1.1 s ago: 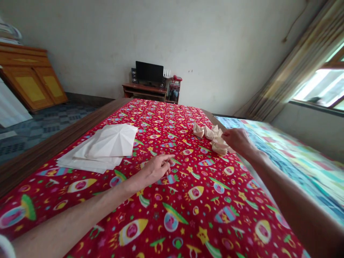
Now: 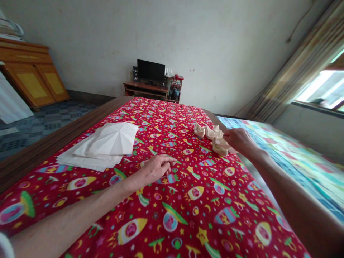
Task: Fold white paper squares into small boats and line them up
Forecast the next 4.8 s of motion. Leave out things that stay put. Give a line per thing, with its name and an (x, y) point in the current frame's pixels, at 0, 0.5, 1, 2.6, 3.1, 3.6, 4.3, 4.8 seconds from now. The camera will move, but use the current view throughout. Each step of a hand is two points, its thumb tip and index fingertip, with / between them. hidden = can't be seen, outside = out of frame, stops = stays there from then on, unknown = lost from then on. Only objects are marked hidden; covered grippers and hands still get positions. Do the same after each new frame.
left hand: (170, 165)/(177, 164) (171, 164)/(177, 163) (169, 164)/(176, 163) (212, 146)/(223, 140) (215, 143)/(226, 141) (209, 147)/(223, 138) (187, 154)/(201, 149) (157, 146)/(169, 140)
right hand: (226, 136)/(224, 139) (226, 137)/(225, 141) (221, 141)/(219, 141) (227, 144)/(225, 148) unknown

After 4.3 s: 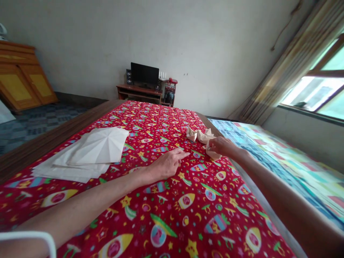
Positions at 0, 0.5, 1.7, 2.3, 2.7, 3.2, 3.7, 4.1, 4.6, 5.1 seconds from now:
creased white paper square: (102, 145) (102, 145) (115, 143) (161, 163) (164, 169) (163, 168) (163, 165) stops
left hand: (178, 160)/(192, 154) (146, 152)/(159, 146) (126, 157)/(127, 161) (173, 192)/(173, 193) (140, 181)/(156, 170) (148, 180)/(152, 182) (149, 170)/(142, 178) (149, 168)/(141, 176) (154, 163)/(160, 153) (163, 184)/(171, 172)
right hand: (210, 147)/(211, 147) (206, 146)/(208, 148) (187, 170)/(189, 175) (175, 187)/(165, 179) (180, 182)/(170, 179) (180, 180)/(178, 183) (178, 165)/(181, 172) (178, 163)/(181, 169) stops

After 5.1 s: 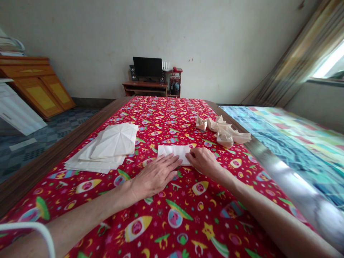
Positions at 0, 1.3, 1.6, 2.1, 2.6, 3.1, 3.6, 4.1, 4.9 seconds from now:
creased white paper square: (174, 154) (175, 154) (173, 153) (174, 155) (175, 154) (176, 156) (174, 154) (171, 154) (175, 170)
left hand: (176, 173)/(183, 162) (176, 174)/(180, 162) (175, 174)/(180, 161) (166, 176)/(171, 162) (181, 170)/(183, 158) (170, 162)/(172, 150) (163, 153)/(168, 150) (160, 160)/(168, 146) (166, 177)/(169, 177)
right hand: (189, 154)/(192, 159) (190, 157)/(189, 145) (182, 173)/(176, 159) (188, 180)/(183, 166) (186, 174)/(183, 171) (186, 158)/(184, 149) (178, 166)/(174, 166) (186, 158)/(177, 156) (191, 176)/(186, 173)

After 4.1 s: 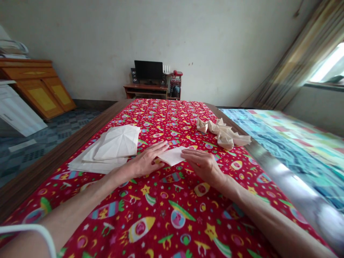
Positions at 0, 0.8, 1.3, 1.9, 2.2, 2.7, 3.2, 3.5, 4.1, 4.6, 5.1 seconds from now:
creased white paper square: (173, 156) (177, 171) (177, 163) stops
left hand: (162, 161)/(170, 148) (168, 178)/(171, 178) (168, 168)/(169, 169) (168, 162)/(170, 151) (168, 163)/(171, 157) (178, 180)/(186, 169) (180, 182)/(186, 170) (175, 182)/(183, 172) (175, 178)/(179, 165) (166, 170)/(172, 161) (166, 167)/(173, 156)
right hand: (187, 160)/(179, 157) (193, 177)/(188, 175) (190, 172)/(192, 177) (188, 163)/(193, 171) (188, 163)/(193, 170) (188, 163)/(193, 170) (184, 186)/(180, 168) (189, 192)/(185, 170) (180, 183)/(179, 163) (191, 168)/(188, 160) (185, 171)/(193, 172)

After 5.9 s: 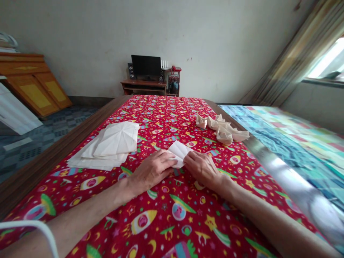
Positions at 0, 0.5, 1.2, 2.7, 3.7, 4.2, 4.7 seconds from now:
left hand: (173, 169)/(180, 163) (175, 164)/(173, 168) (174, 160)/(171, 164) stops
right hand: (186, 162)/(188, 166) (195, 171)/(192, 172) (193, 175)/(186, 169) (194, 176)/(185, 169) (187, 163)/(187, 165) (188, 161)/(191, 164) (193, 171)/(188, 169)

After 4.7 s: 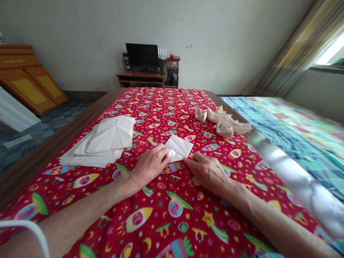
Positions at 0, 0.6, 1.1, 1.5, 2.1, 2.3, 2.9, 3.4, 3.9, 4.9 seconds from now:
left hand: (170, 156)/(166, 160) (169, 156)/(173, 148) (169, 169)/(182, 160) (156, 174)/(174, 162) (153, 170)/(168, 162) (168, 170)/(178, 164) (163, 151)/(172, 151) (157, 170)/(173, 161) (161, 168)/(175, 163) (162, 174)/(178, 166)
right hand: (190, 166)/(186, 164) (191, 165)/(185, 163) (185, 167)/(182, 162) (186, 167)/(182, 162) (186, 164)/(183, 164) (193, 156)/(186, 152) (189, 163)/(187, 161) (183, 165)/(180, 167) (179, 154)/(183, 158) (181, 156)/(178, 155)

